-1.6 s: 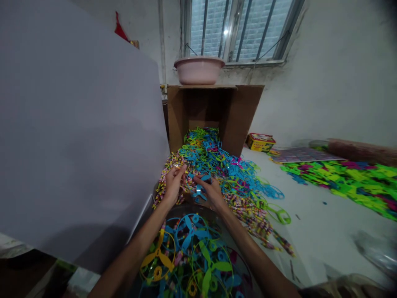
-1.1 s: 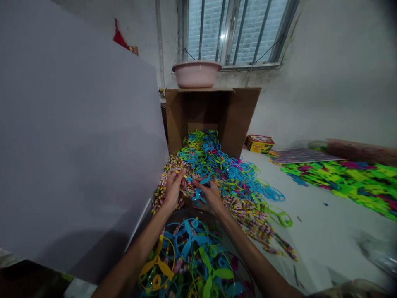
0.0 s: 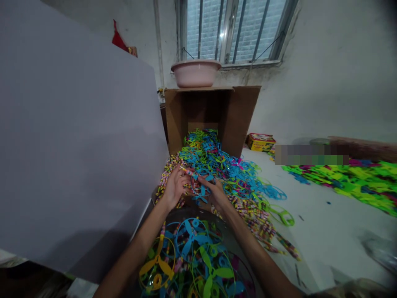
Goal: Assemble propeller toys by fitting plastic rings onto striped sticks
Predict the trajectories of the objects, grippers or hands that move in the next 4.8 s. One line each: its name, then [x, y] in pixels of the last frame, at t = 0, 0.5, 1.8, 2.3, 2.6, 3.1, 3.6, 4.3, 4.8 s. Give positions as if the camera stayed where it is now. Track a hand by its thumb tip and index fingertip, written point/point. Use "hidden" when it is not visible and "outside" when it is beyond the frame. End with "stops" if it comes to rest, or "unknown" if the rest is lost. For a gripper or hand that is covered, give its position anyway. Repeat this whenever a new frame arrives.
blue propeller ring: [202, 187] hidden [187, 232] stops
striped stick: [187, 172] hidden [205, 255] stops
blue propeller ring: hidden hidden hidden [196, 196] [197, 189] [189, 192] [192, 191] [193, 193] [192, 194]
striped stick: hidden hidden hidden [181, 183] [181, 175] [184, 173] [181, 170] [183, 173] [185, 174]
left hand: [181, 164]/[191, 172] [212, 201]/[218, 194] unknown
right hand: [198, 178]/[201, 179] [221, 168]/[217, 173] [200, 196]/[202, 194] [200, 191]/[201, 190] [200, 179]/[199, 178] [194, 179]/[194, 178] [191, 181]/[192, 181] [190, 183]/[191, 183] [188, 184]/[191, 185]

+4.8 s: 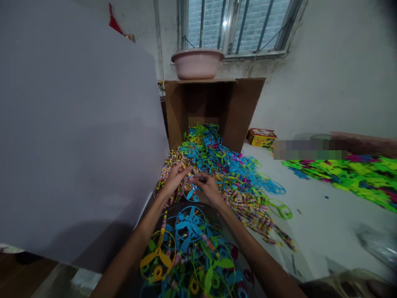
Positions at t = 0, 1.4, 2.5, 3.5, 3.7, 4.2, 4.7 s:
blue propeller ring: [193, 189] [208, 173] hidden [239, 285] stops
striped stick: [185, 169] [197, 173] hidden hidden hidden hidden hidden
blue propeller ring: hidden hidden hidden [209, 172] [199, 172] [199, 184] [195, 185]
striped stick: hidden hidden hidden [190, 173] [185, 162] [180, 168] [182, 170]
left hand: [193, 166]/[185, 173] [201, 178]/[205, 170] [207, 191]/[204, 168] [200, 170]/[197, 170] [188, 164]/[188, 164] [187, 167]/[186, 166] [190, 169]/[190, 167]
right hand: [189, 179]/[192, 179] [215, 167]/[219, 161] [218, 166]/[214, 166] [219, 165]/[218, 163] [204, 167]/[205, 164] [200, 174]/[199, 172] [197, 173]/[196, 175]

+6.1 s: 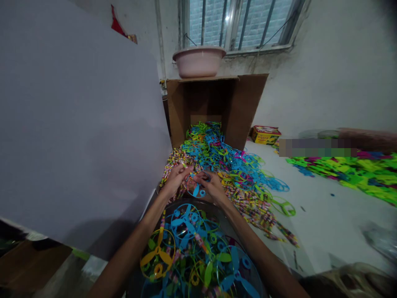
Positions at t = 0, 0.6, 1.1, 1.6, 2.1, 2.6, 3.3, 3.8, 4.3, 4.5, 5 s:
blue propeller ring: [198, 185] [197, 181] [196, 184] [197, 186] [197, 184] [198, 183] [197, 185] [199, 185] [197, 175] [187, 225] [187, 225]
striped stick: [186, 168] [186, 164] [185, 168] [187, 169] [186, 170] [187, 168] [187, 170] [188, 168] [184, 159] [201, 249] [201, 249]
left hand: [194, 167]/[187, 174] [190, 159]/[185, 169] [192, 165]/[185, 174] [195, 168]/[186, 174] [194, 166]/[187, 173] [189, 162]/[189, 169] [192, 167]/[189, 168] [194, 167]/[191, 170] [188, 159]/[188, 163] [192, 160]/[195, 177] [195, 177]/[193, 175]
right hand: [193, 177]/[196, 179] [192, 174]/[193, 173] [192, 175]/[193, 180] [192, 177]/[193, 182] [191, 175]/[192, 180] [192, 175]/[193, 179] [191, 177]/[193, 183] [193, 176]/[194, 180] [207, 163]/[202, 164] [219, 164]/[218, 167] [219, 183]/[221, 181]

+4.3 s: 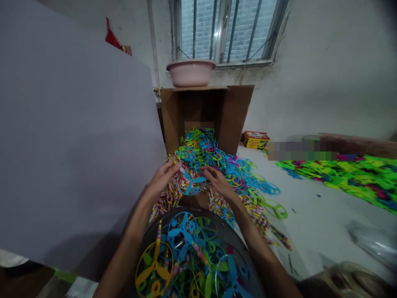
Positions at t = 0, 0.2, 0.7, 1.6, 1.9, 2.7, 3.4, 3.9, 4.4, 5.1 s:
blue propeller ring: [192, 182] [183, 235] stops
striped stick: [179, 166] [198, 259] stops
yellow propeller ring: hidden hidden [214, 182] [191, 177] [193, 178] [188, 188] [187, 189] [186, 189] [187, 189] [193, 187]
left hand: [183, 166]/[183, 170] [187, 167]/[190, 184] [190, 183]/[188, 181] [182, 168]/[180, 168] [182, 169]/[181, 170] [184, 168]/[179, 175] [180, 167]/[179, 175] [177, 167]/[179, 173] [181, 168]/[180, 175] unknown
right hand: [202, 170]/[197, 170] [214, 170]/[212, 172] [214, 188]/[216, 186] [194, 171]/[195, 172] [192, 176]/[194, 173] [183, 182]/[187, 181] [183, 185]/[187, 183] [182, 184]/[186, 183] [182, 184]/[186, 183] [189, 183]/[192, 181]

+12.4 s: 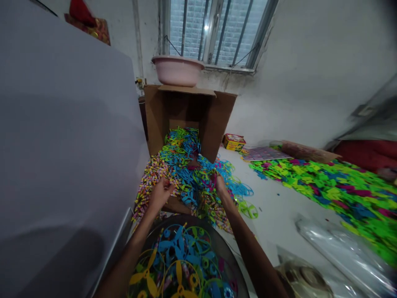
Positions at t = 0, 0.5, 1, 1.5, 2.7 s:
green propeller ring: hidden [199, 188] [194, 214] [210, 205] [219, 225]
striped stick: [169, 184] [173, 191] [172, 210] [185, 238] [198, 253]
left hand: [172, 184]/[171, 184] [181, 189]/[180, 187] [181, 208]/[180, 204] [191, 232]/[186, 224] [196, 247]/[193, 267]

